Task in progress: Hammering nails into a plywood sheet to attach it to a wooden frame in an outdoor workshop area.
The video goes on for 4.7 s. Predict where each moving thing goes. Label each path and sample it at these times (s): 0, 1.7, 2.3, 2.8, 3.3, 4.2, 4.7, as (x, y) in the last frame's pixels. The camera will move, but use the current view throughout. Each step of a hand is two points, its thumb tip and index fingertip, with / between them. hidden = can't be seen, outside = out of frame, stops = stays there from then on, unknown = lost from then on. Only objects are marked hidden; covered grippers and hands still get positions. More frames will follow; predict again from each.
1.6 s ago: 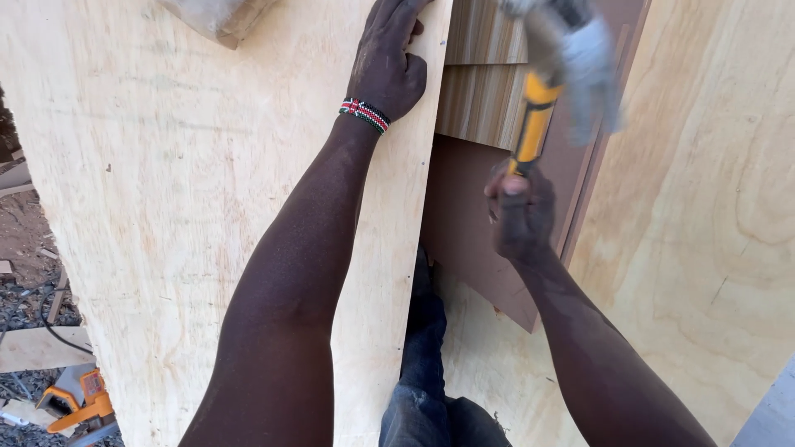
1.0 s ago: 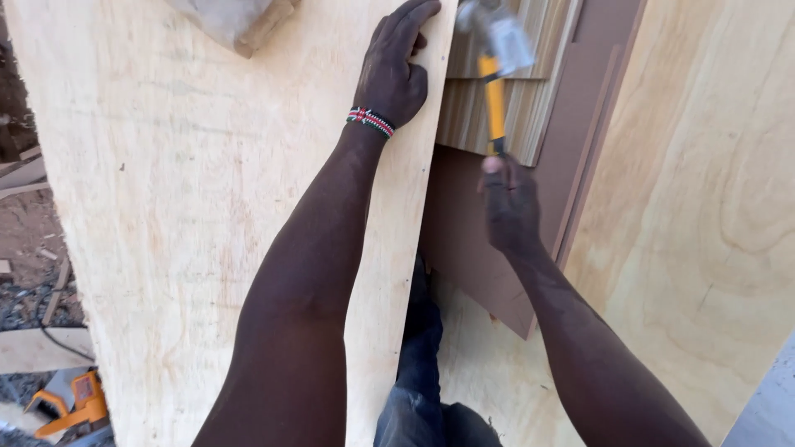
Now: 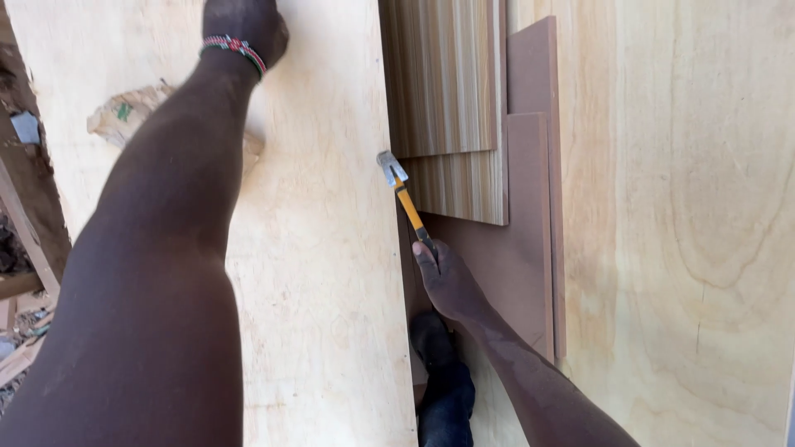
claw hammer with yellow and black handle: (407, 205) hidden (420, 5) outside (462, 256) (617, 428) outside
right hand: (416, 245)/(428, 269) outside/(447, 58) (445, 45)/(445, 101) (440, 33)/(455, 78) (479, 304)/(487, 340) outside outside

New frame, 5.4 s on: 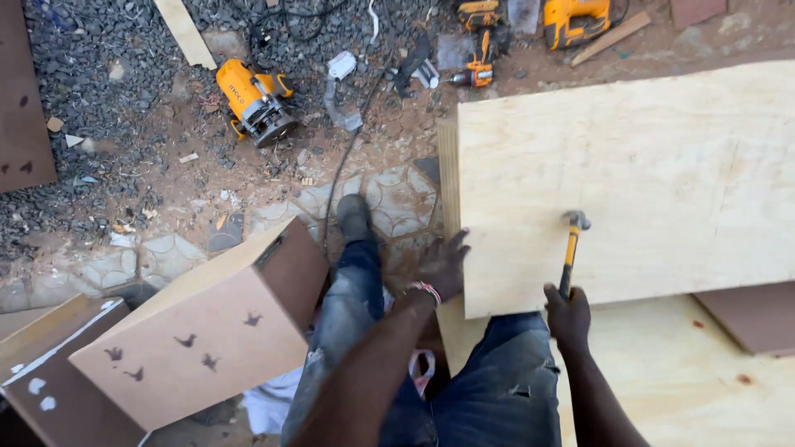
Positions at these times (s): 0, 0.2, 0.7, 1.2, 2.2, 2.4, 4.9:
claw hammer with yellow and black handle: (571, 248) (556, 237) (556, 237) (605, 185) (752, 66) outside outside
left hand: (460, 272)/(471, 246) (332, 264)/(336, 260) (234, 220)/(237, 224) outside outside outside outside
right hand: (545, 283)/(555, 299) (517, 261)/(524, 273) (541, 253)/(542, 269) (598, 202)/(581, 212) (748, 43)/(722, 48) outside outside

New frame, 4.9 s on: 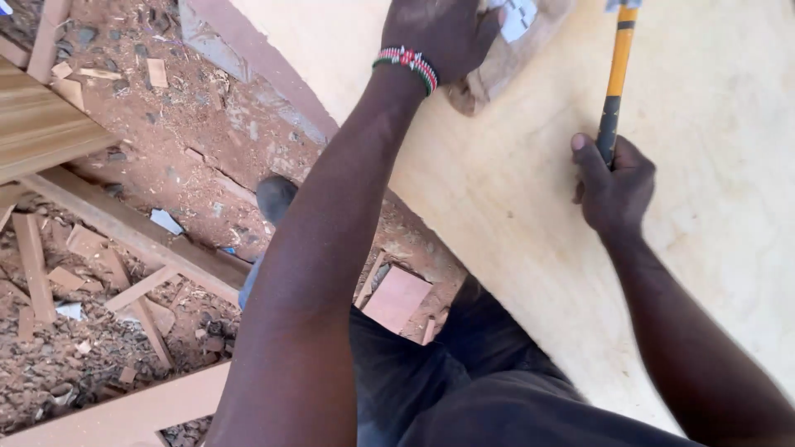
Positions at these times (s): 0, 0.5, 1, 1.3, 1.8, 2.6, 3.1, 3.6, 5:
claw hammer with yellow and black handle: (619, 68) (700, 110) (688, 104) (676, 113) (586, 122) outside outside outside outside
brown paper bag: (512, 40) (603, 32) stops
left hand: (490, 19)/outside outside outside outside outside outside outside outside outside
right hand: (575, 138)/(578, 169) (615, 162)/(591, 180) (607, 159)/(585, 177) (599, 167)/(576, 182) (509, 191)/(497, 207) (370, 128)/(372, 143) outside/(298, 39) outside outside

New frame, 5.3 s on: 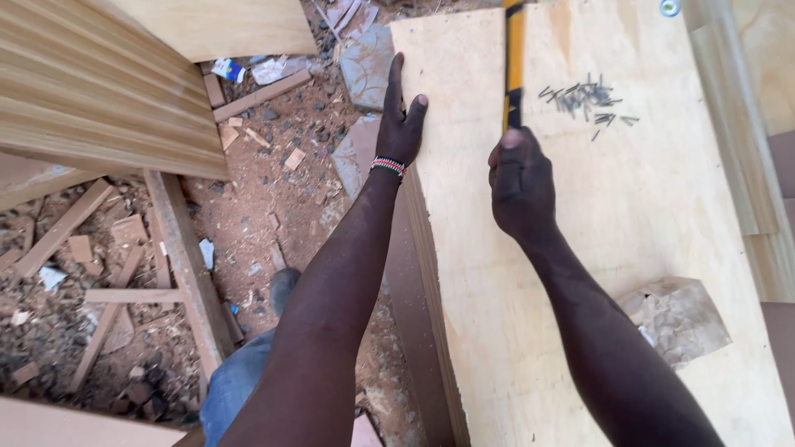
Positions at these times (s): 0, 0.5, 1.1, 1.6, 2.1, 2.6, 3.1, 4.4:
claw hammer with yellow and black handle: (514, 56) (486, 126) (648, 372) (624, 370) (634, 377) (610, 331) (505, 147) (540, 114)
small steel nail: hidden hidden hidden (470, 168) (436, 120) (443, 117) (442, 117) hidden
left hand: (424, 89)/(400, 51) (423, 94)/(404, 50) (556, 267)/(559, 256) (455, 166)/(460, 153) (429, 117)/(431, 110) (433, 116)/(435, 107) (435, 115)/(438, 107) (453, 163)/(412, 100)
right hand: (503, 141)/(492, 163) (502, 185)/(502, 221) (578, 406)/(570, 422) (566, 411)/(563, 429) (562, 410)/(558, 432) (561, 384)/(546, 395) (512, 228)/(483, 245) (537, 186)/(513, 221)

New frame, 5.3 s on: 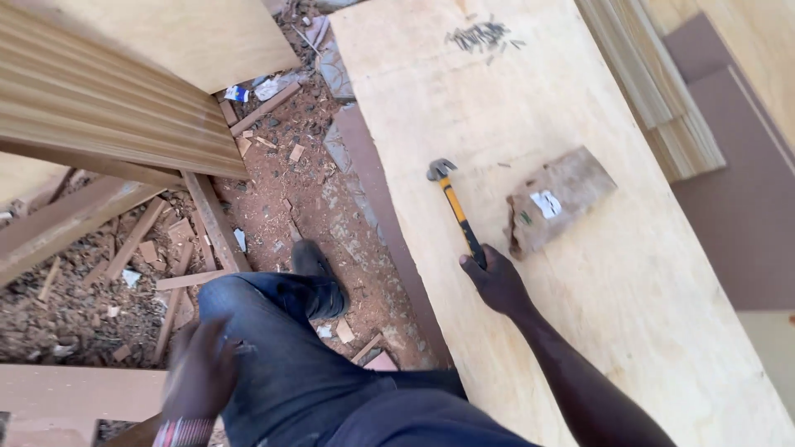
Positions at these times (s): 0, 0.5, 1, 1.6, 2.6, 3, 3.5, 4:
claw hammer with yellow and black handle: (455, 206) (461, 204) (487, 204) (543, 198) (528, 196) (524, 194) (456, 157) (424, 140)
small steel nail: (504, 164) (504, 164) (504, 164) hidden (378, 136) (401, 140) stops
right hand: (461, 258)/(474, 270) (469, 261)/(471, 265) (486, 261)/(489, 268) (509, 251)/(508, 258) (501, 256)/(503, 259) (499, 256)/(501, 259) (466, 212)/(457, 234) (439, 197)/(434, 222)

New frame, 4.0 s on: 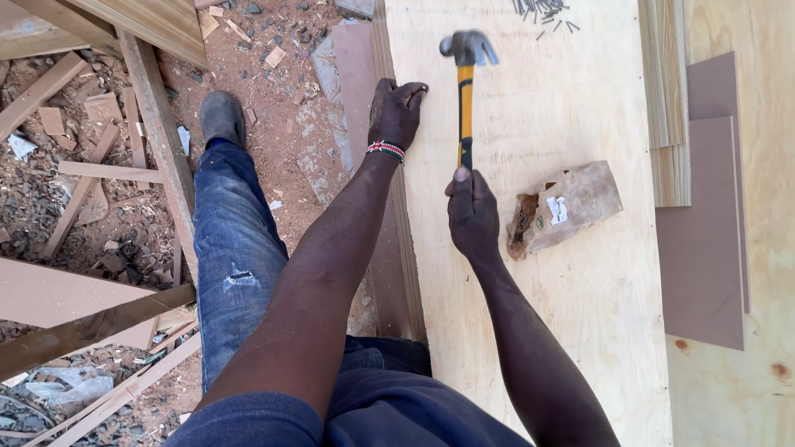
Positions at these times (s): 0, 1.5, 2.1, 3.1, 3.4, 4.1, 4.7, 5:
claw hammer with yellow and black handle: (466, 102) (436, 129) (519, 163) (565, 201) (556, 206) (553, 201) (550, 198) (485, 196)
small steel nail: hidden hidden hidden hidden (409, 157) (420, 157) (431, 167) (434, 169)
left hand: (422, 94)/(426, 88) (436, 116)/(395, 85) (447, 114)/(434, 65) (491, 102)/(484, 97) (409, 162)/(409, 158) (417, 155)/(421, 150) (430, 168)/(434, 163) (428, 171)/(433, 165)
right hand: (462, 171)/(446, 195) (454, 171)/(451, 194) (504, 211)/(488, 231) (519, 237)/(509, 252) (516, 244)/(505, 256) (514, 244)/(505, 254) (514, 245)/(504, 255) (496, 255)/(477, 269)

